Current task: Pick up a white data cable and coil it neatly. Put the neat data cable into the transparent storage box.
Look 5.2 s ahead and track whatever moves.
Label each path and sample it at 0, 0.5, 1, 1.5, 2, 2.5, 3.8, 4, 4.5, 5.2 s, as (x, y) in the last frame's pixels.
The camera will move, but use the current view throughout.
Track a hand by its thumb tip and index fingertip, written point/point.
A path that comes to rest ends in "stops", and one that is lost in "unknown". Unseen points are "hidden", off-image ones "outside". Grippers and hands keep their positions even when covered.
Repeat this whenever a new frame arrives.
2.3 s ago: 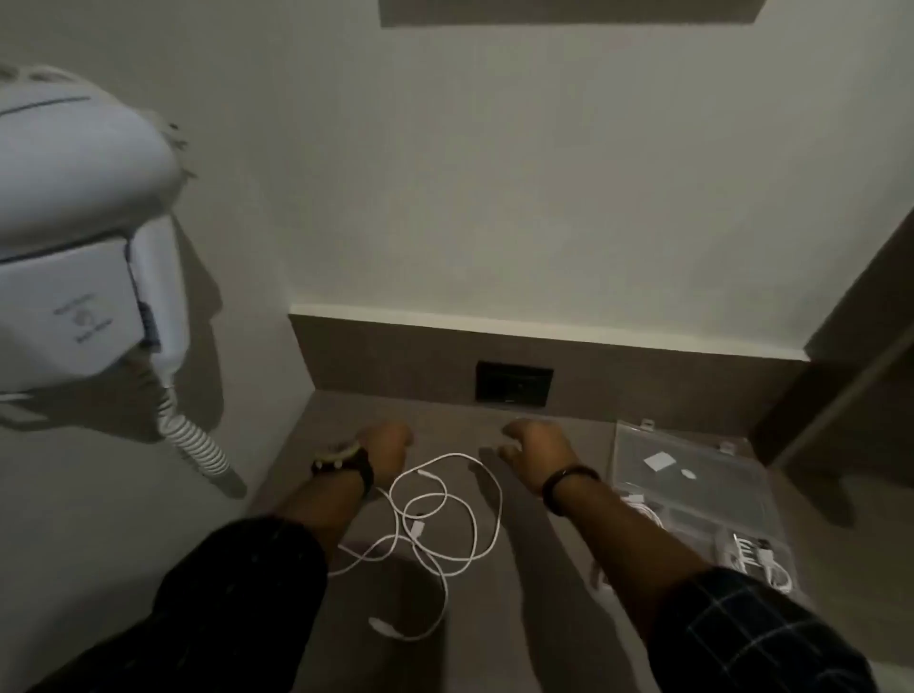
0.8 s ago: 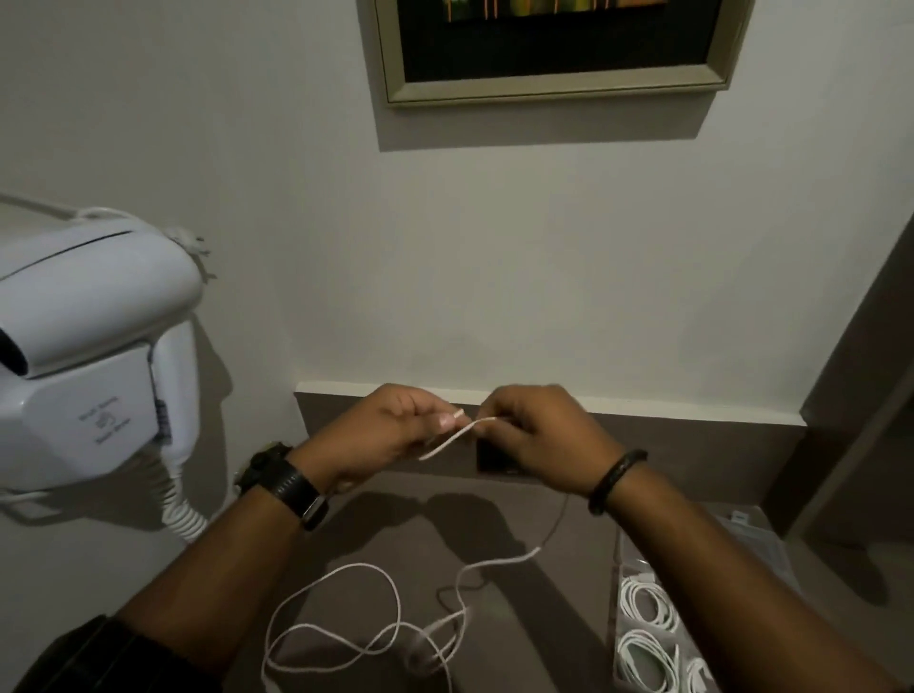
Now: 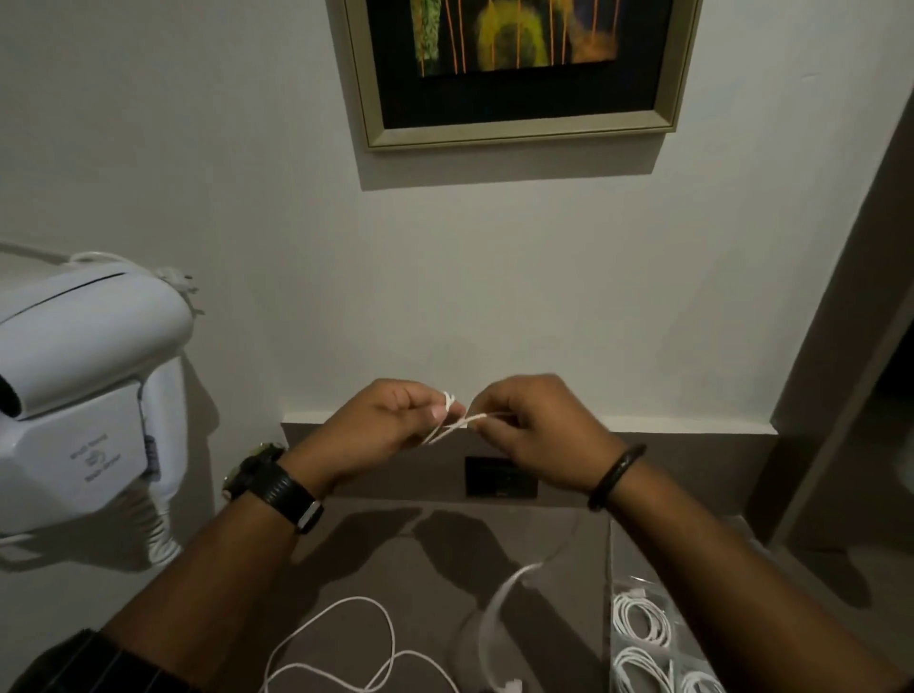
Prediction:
white data cable: (451, 421) (430, 358) (464, 411) (401, 370) (450, 365) (481, 419) (515, 366) (521, 405) (614, 489) (729, 580)
left hand: (443, 406)/(461, 421) (421, 333)/(447, 323) (429, 385)/(493, 405) (402, 347)/(421, 363) (402, 316)/(475, 340) (459, 382)/(511, 415) (527, 373)/(535, 380) (531, 378)/(541, 403) (610, 482)/(614, 474) (715, 566)/(717, 557)
right hand: (470, 415)/(468, 421) (437, 411)/(428, 436) (480, 366)/(484, 373) (450, 417)/(460, 433) (448, 398)/(434, 426) (510, 362)/(498, 359) (497, 427)/(495, 414) (509, 432)/(538, 353) (595, 497)/(616, 472) (705, 576)/(697, 571)

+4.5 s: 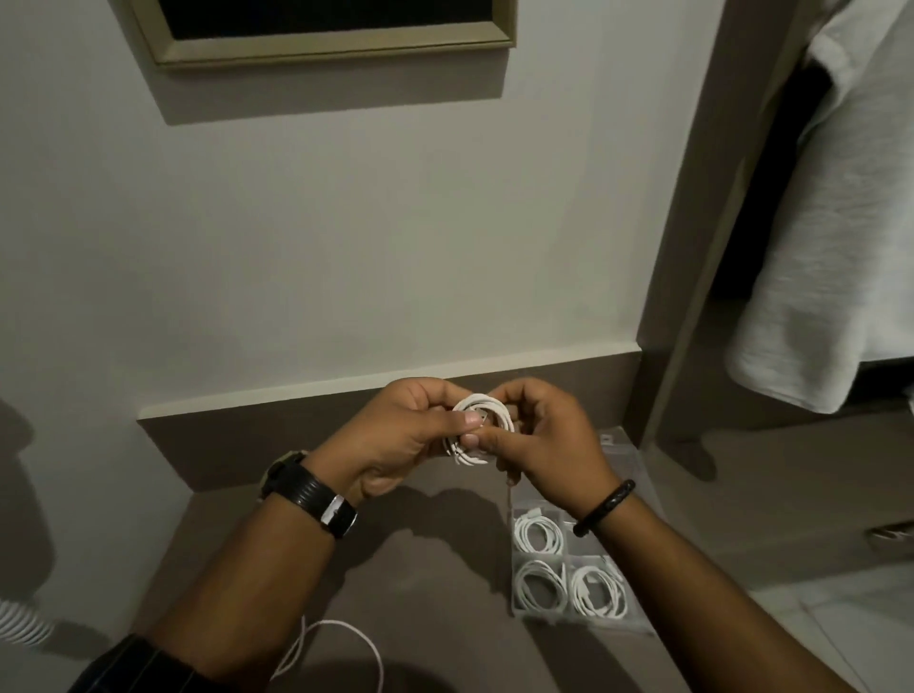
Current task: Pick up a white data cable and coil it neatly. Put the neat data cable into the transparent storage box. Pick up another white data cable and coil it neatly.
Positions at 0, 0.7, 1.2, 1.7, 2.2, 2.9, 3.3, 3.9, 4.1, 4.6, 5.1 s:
white data cable: (480, 427) (598, 485) (594, 468) (573, 475) (582, 496) (585, 527) (590, 530) (580, 539) stops
white data cable: (328, 643) (328, 643) (328, 643) (328, 643) (328, 643) (328, 643) (328, 643) (328, 643) (328, 643) (205, 690) (214, 523)
left hand: (478, 421)/(485, 413) (585, 477)/(586, 469) (576, 464)/(581, 458) (552, 471)/(562, 470) (571, 482)/(585, 476) (568, 518)/(563, 522) (548, 532)/(554, 530) (405, 511)/(406, 523) (330, 593)/(331, 598) outside (271, 410)/(282, 396)
right hand: (464, 438)/(483, 410) (578, 487)/(572, 485) (626, 446)/(589, 459) (615, 473)/(626, 455) (592, 500)/(591, 488) (598, 526)/(596, 529) (608, 522)/(604, 524) (563, 495)/(558, 496) (429, 561)/(425, 563) (360, 674)/(363, 680) (311, 544)/(303, 559)

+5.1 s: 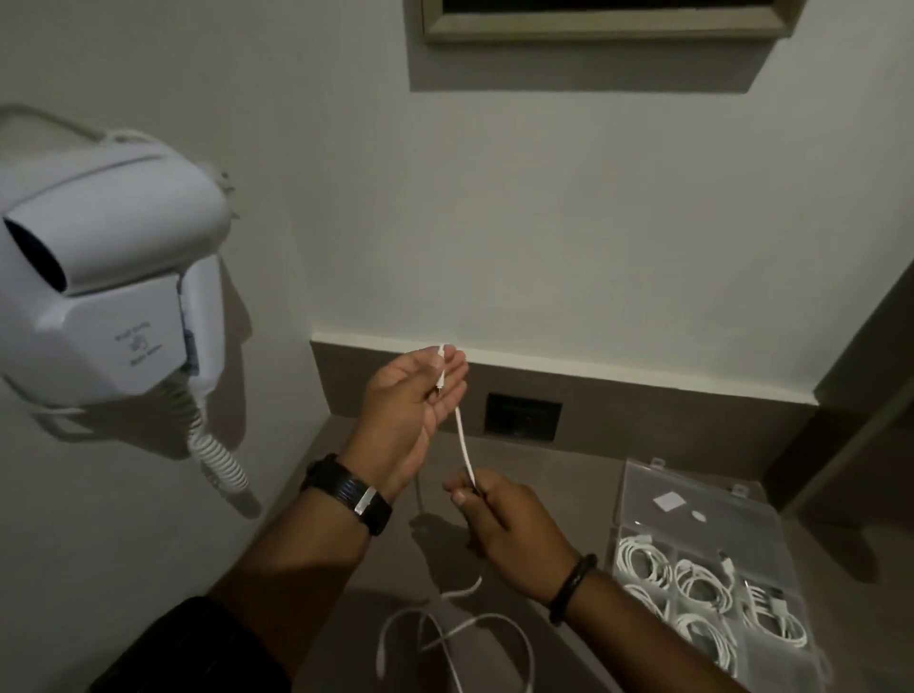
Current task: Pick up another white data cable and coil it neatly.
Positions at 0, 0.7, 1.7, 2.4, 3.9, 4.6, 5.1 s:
white data cable: (463, 443) (499, 381) (542, 407) (548, 391) (554, 384) (533, 390) (506, 365)
left hand: (443, 362)/(456, 352) (459, 329)/(471, 329) (513, 453)/(523, 466) (538, 400)/(561, 419) (517, 425)/(531, 443) (545, 376)/(560, 403) (513, 336)/(531, 355)
right hand: (454, 489)/(445, 499) (562, 369)/(554, 379) (626, 352)/(625, 361) (596, 360)/(592, 364) (660, 329)/(657, 338) (585, 338)/(590, 340) (541, 366)/(543, 371)

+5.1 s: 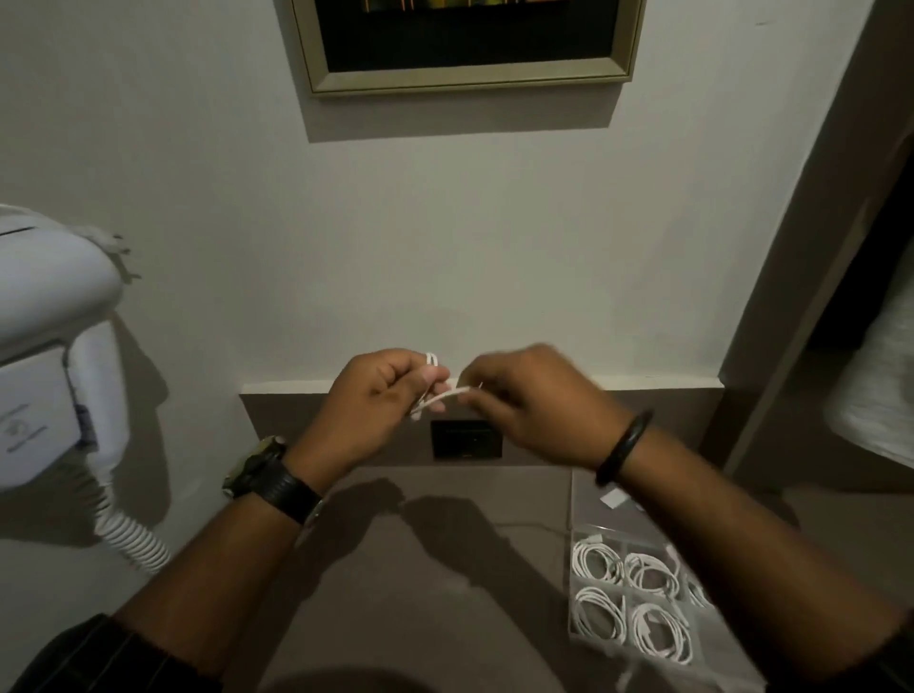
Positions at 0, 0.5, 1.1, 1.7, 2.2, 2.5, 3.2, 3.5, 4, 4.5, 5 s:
white data cable: (436, 391) (435, 352) (445, 352) (447, 395) (432, 277) (371, 352) (425, 349) (460, 412) (486, 401) (532, 398) (570, 428)
left hand: (429, 364)/(449, 380) (421, 312)/(454, 316) (435, 313)/(478, 321) (438, 324)/(475, 392) (374, 200)/(455, 228) (374, 297)/(395, 336) (399, 304)/(451, 324) (470, 338)/(508, 401) (488, 384)/(505, 380) (522, 369)/(538, 343) (562, 399)/(583, 376)
right hand: (456, 390)/(460, 394) (414, 420)/(426, 457) (468, 354)/(457, 374) (462, 370)/(468, 370) (411, 436)/(436, 452) (443, 429)/(476, 432) (444, 415)/(441, 415) (482, 384)/(479, 374) (536, 372)/(528, 372) (557, 380)/(525, 388) (574, 417)/(563, 392)

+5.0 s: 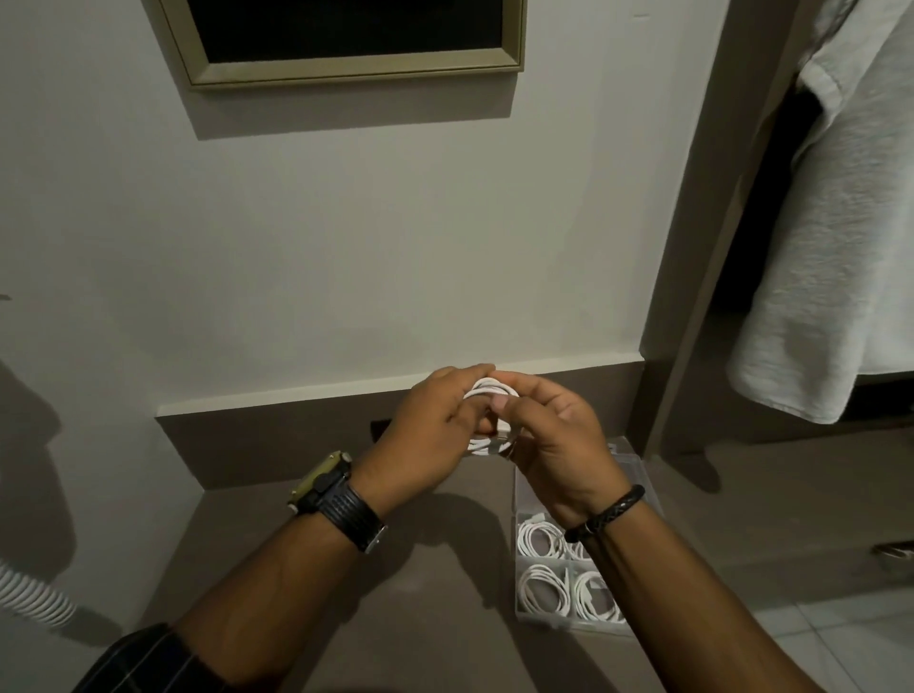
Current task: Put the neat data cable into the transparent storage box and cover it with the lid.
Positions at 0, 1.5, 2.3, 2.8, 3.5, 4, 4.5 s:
white data cable: (490, 414) (647, 608) (646, 610) (646, 610) (646, 610) hidden hidden
transparent storage box with lid: (583, 546) (583, 546) (587, 537) (592, 569) (591, 573) (579, 549) (557, 468)
left hand: (479, 386)/(499, 363) (630, 569)/(620, 569) (512, 423)/(520, 448) (549, 575)/(542, 547) (549, 577)/(546, 594) (575, 617)/(549, 557) (551, 498)/(531, 464)
right hand: (489, 403)/(479, 380) (671, 600)/(668, 605) (661, 463)/(645, 483) (651, 581)/(644, 560) (659, 683)/(654, 619) (611, 598)/(626, 547) (585, 495)/(592, 459)

